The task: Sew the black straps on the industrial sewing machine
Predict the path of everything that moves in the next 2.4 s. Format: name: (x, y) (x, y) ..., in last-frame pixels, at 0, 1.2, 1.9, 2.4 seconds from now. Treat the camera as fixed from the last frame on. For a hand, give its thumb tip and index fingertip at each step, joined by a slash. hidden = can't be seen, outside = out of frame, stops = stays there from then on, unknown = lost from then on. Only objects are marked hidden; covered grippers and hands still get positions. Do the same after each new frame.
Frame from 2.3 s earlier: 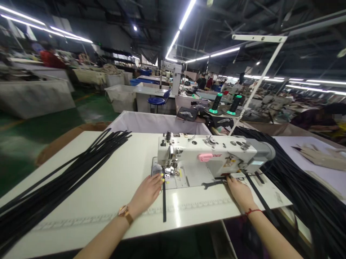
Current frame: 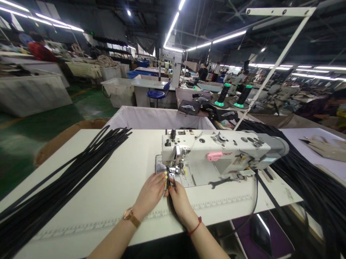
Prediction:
long black strap: (234, 232) (234, 232) (173, 203) (173, 199)
small thread snips: (174, 184) (175, 185) (178, 200) hidden
left hand: (164, 185)/(169, 179) (164, 184)/(169, 178) (161, 170)/(166, 167) unknown
right hand: (171, 186)/(166, 185) (171, 187)/(167, 183) (175, 201)/(170, 191) (181, 202)/(177, 210)

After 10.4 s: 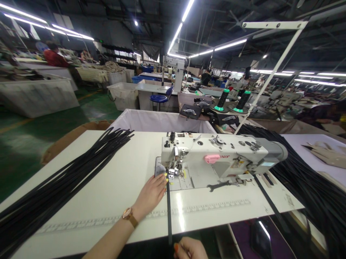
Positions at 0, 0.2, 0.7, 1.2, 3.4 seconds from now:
long black strap: (169, 209) (169, 205) (168, 189) (166, 178) (155, 143)
small thread snips: hidden (187, 221) (185, 202) stops
left hand: (165, 188)/(169, 180) (165, 188)/(169, 181) (165, 188)/(169, 180) (165, 188)/(169, 180) (164, 167)/(163, 167)

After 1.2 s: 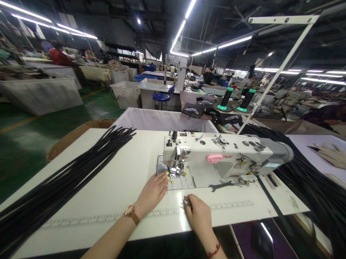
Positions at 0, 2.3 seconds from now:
long black strap: (168, 177) (157, 142)
left hand: (166, 187)/(171, 179) (166, 167)/(164, 166)

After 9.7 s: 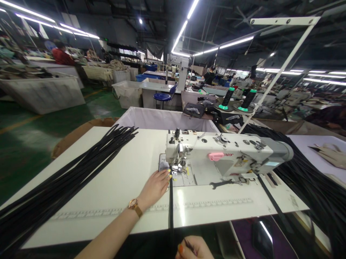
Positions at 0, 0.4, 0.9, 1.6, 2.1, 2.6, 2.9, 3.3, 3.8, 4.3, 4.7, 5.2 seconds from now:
long black strap: (171, 209) (172, 198) (171, 184) (170, 172) hidden hidden hidden (169, 166) (162, 140) stops
small thread snips: hidden (197, 199) (195, 197) (195, 198) (194, 198) (194, 198) (194, 198) (193, 197) (176, 178) (171, 169) (170, 170) (174, 173)
left hand: (168, 183)/(172, 177) (168, 183)/(172, 177) (167, 182)/(172, 177) (167, 181)/(172, 175) (168, 181)/(172, 175) (168, 181)/(172, 175) (163, 171)/(169, 167) (168, 166)/(170, 167) (166, 171)/(166, 173) (165, 170)/(165, 172) (166, 168)/(167, 171) (165, 169)/(167, 169)

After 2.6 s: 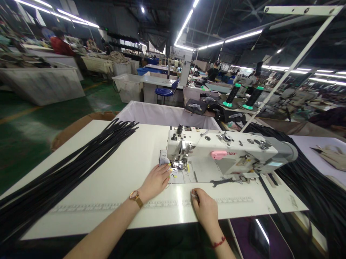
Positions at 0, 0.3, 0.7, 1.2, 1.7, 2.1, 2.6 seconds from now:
long black strap: hidden hidden (170, 163) (163, 136) stops
small thread snips: (195, 195) (194, 195) (194, 194) (177, 175) (172, 166) (170, 166) (174, 170)
left hand: (168, 177)/(173, 172) (164, 167)/(170, 164) (168, 162)/(171, 164) (166, 167)/(167, 169) (166, 167)/(166, 169) (167, 165)/(167, 167) (165, 166)/(168, 166)
right hand: (196, 195)/(193, 193) (196, 195)/(194, 194) (194, 194)/(193, 192) (179, 177)/(179, 176) (177, 170)/(174, 171) (176, 170)/(173, 170) (177, 170)/(176, 170)

